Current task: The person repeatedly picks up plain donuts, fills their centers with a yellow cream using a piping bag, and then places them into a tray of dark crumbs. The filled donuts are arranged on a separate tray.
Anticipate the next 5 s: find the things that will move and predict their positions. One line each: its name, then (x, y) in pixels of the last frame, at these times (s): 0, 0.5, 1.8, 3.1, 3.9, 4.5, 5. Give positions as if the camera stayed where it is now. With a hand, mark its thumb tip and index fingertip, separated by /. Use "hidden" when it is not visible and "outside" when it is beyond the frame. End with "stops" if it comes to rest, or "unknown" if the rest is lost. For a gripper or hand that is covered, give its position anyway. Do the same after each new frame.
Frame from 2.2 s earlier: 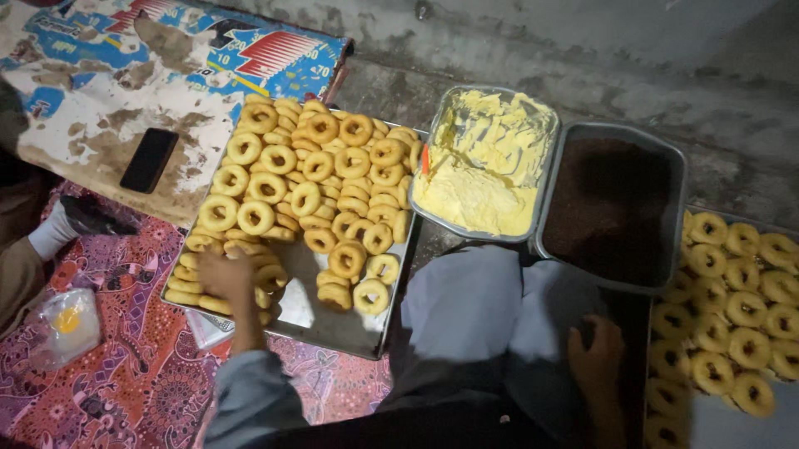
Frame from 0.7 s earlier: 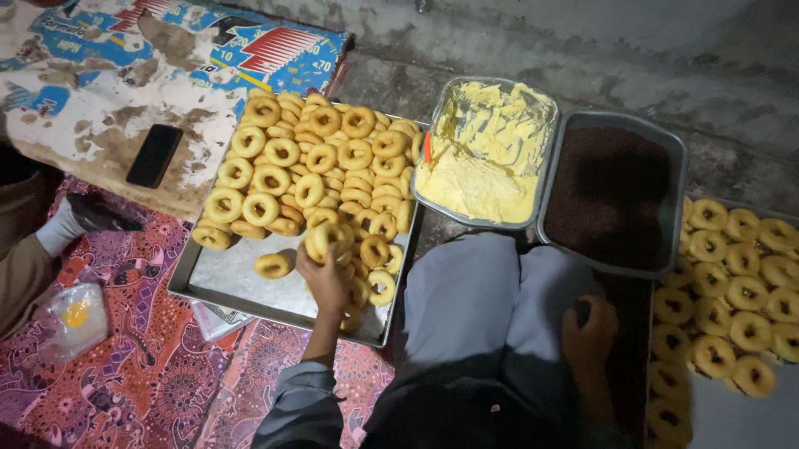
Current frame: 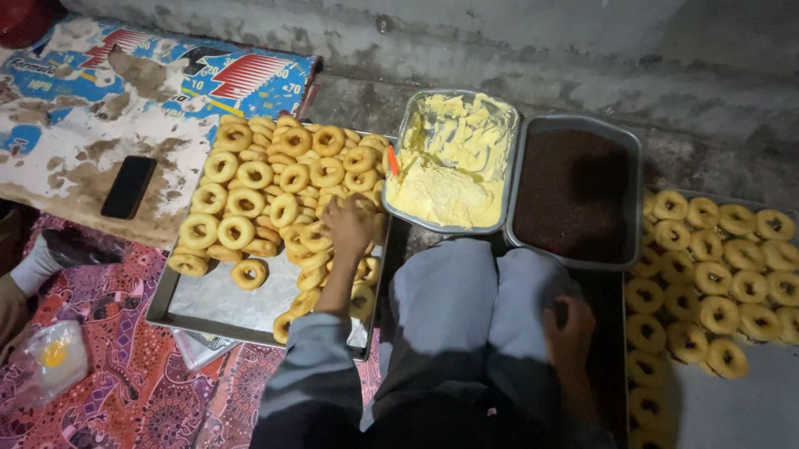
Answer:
ring donut: hidden hidden (445, 266) (427, 199) (434, 241) (508, 240) (597, 230)
ring donut: hidden hidden (432, 278) (409, 242) (412, 243) (467, 248) (551, 237)
left hand: (362, 216)/(350, 198) (311, 225)/(289, 234) (414, 258)/(435, 253) (385, 237)/(403, 230) (395, 241)/(412, 231) (451, 249)/(465, 238) (546, 238)/(547, 239)
right hand: (549, 311)/(560, 299) (549, 310)/(561, 297) (450, 260)/(451, 241) (427, 219)/(420, 212) (439, 259)/(431, 247) (501, 262)/(497, 250) (598, 230)/(595, 222)

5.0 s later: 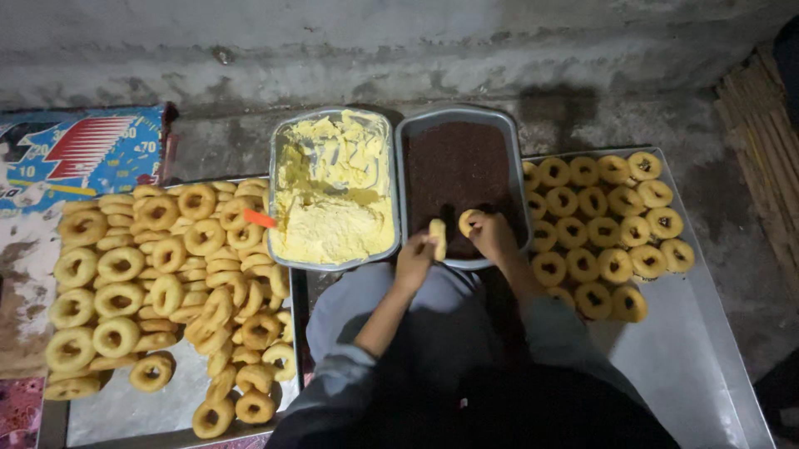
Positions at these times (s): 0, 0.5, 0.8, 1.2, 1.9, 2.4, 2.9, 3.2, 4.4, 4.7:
ring donut: (472, 223) (471, 213) (456, 220) (637, 269) (648, 287) stops
ring donut: (437, 239) (451, 225) (455, 233) (640, 281) hidden hidden hidden hidden hidden hidden
ring donut: hidden hidden hidden hidden hidden hidden hidden (212, 272) (318, 240) (307, 248)
left hand: (432, 242)/(434, 242) (435, 223)/(446, 219) (444, 225)/(456, 220) (418, 244)/(423, 234) (260, 347)/(252, 345) (245, 319)/(239, 322) (240, 301)/(202, 296) (231, 281)/(215, 276) (288, 295)/(302, 281) (289, 292)/(305, 277)
right hand: (474, 222)/(470, 214) (480, 221)/(482, 211) (478, 222)/(485, 205) (652, 282)/(647, 266) (658, 287)/(662, 295) (561, 280)/(572, 280) (564, 284)/(570, 279) (524, 284)/(530, 277) (320, 259)/(308, 251) (314, 269)/(303, 262)

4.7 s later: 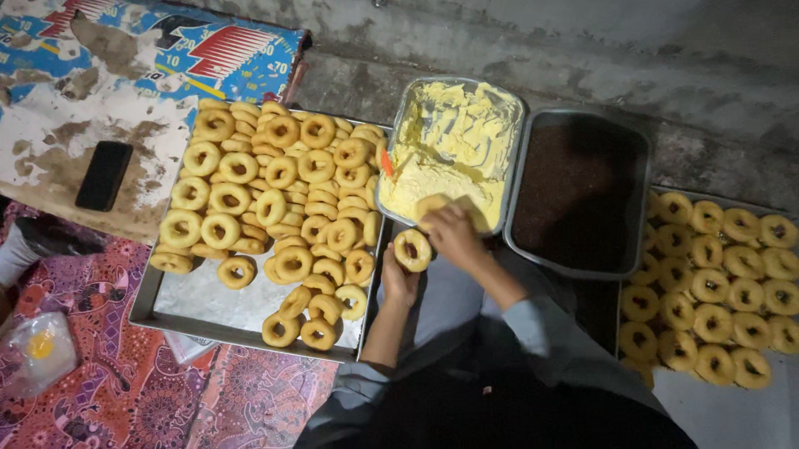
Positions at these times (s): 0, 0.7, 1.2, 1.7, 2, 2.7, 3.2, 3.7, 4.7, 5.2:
ring donut: (433, 211) (419, 245) (469, 255) (470, 263) (488, 262) (590, 235) (600, 233) (594, 231) (790, 388) (791, 369)
ring donut: (412, 249) (413, 258) (438, 265) (465, 277) (475, 274) (575, 221) (571, 232) (601, 241) hidden hidden
left hand: (388, 246)/(406, 237) (397, 251)/(414, 241) (419, 263)/(436, 252) (456, 276)/(466, 269) (461, 274)/(474, 266) (571, 233)/(567, 225) (552, 227)/(567, 225) (590, 228)/(600, 229) (585, 347)/(581, 331) (593, 347)/(588, 333)
right hand: (432, 233)/(425, 223) (431, 259)/(427, 249) (474, 287)/(466, 276) (488, 293)/(489, 284) (508, 291)/(506, 278) (627, 244)/(624, 237) (621, 250)/(634, 235) (630, 249)/(629, 238) outside outside

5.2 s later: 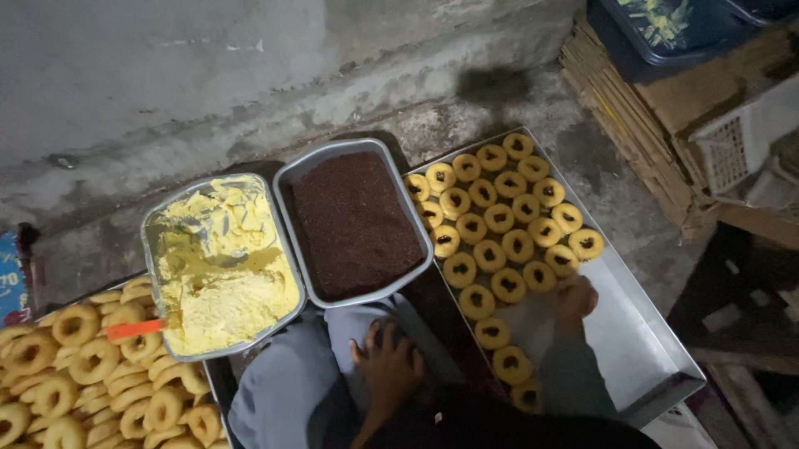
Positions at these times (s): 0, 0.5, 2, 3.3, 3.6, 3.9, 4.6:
ring donut: hidden hidden (127, 425) (211, 327) (216, 350) (207, 380) (235, 391)
ring donut: hidden hidden hidden (222, 394) (231, 374) (228, 382) (252, 391)
left hand: (417, 352)/(408, 341) (420, 348)/(408, 331) (156, 417)/(146, 418) (188, 405)/(214, 380) (206, 381)/(221, 360) (201, 385)/(219, 360) (227, 387)/(246, 365)
right hand: (579, 262)/(581, 262) (570, 279)/(576, 275) (364, 372)/(360, 359) (215, 344)/(201, 337) (230, 365)/(214, 360) (222, 380)/(209, 371) (257, 396)/(240, 390)

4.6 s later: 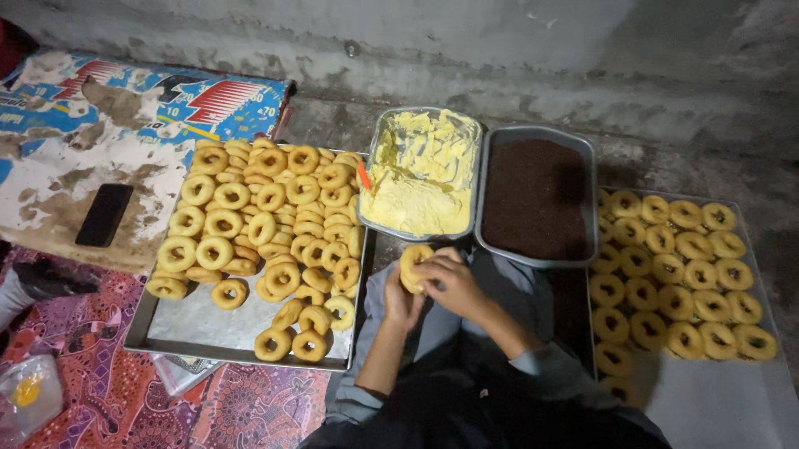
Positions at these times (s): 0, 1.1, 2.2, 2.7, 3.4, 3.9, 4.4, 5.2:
ring donut: (418, 264) (495, 280) (453, 275) (469, 280) (565, 248) (542, 224) (670, 320) (652, 376)
ring donut: (411, 277) (450, 329) (438, 300) (459, 293) (527, 235) (533, 232) hidden hidden
left hand: (397, 263)/(417, 256) (431, 297)/(476, 301) (418, 287)/(437, 278) (452, 284)/(466, 279) (526, 239)/(525, 230) (521, 230)/(537, 226) (510, 238)/(508, 224) (332, 301)/(328, 296)
right hand: (428, 279)/(424, 265) (528, 285)/(502, 262) (451, 300)/(451, 282) (477, 294)/(476, 281) (593, 252)/(580, 248) (550, 234)/(562, 217) (679, 318)/(671, 312) (673, 360)/(704, 368)

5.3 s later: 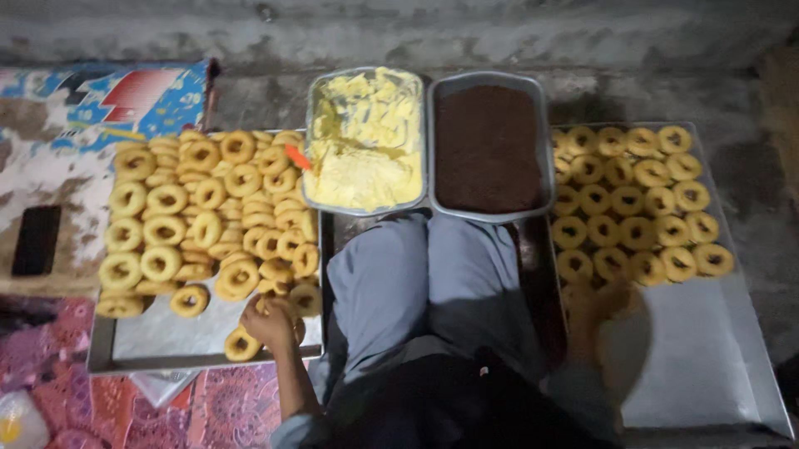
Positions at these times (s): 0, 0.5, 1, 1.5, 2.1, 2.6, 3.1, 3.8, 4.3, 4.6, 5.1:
ring donut: hidden hidden (311, 265) (375, 265) (358, 195) (360, 205) (358, 230) (363, 192) (378, 219) (414, 206) (521, 186)
ring donut: hidden hidden (323, 274) (370, 279) (347, 248) (355, 242) (355, 244) (348, 249) (360, 251) (406, 242) (483, 183)
left hand: (272, 296)/(261, 295) (296, 261)/(266, 273) (306, 271)/(312, 260) (348, 267)/(368, 261) (318, 249)/(344, 237) (335, 243)/(349, 229) (344, 245)/(356, 228) (327, 254)/(342, 239) (342, 251)/(356, 239) (391, 240)/(407, 233) (479, 191)/(481, 183)
right hand: (588, 267)/(615, 264) (466, 261)/(474, 244) (446, 263)/(444, 248) (385, 278)/(377, 250) (355, 211)/(348, 200) (361, 219)/(355, 208) (363, 240)/(359, 221) (366, 211)/(355, 199) (380, 236)/(370, 221) (426, 218)/(420, 207) (537, 191)/(535, 183)

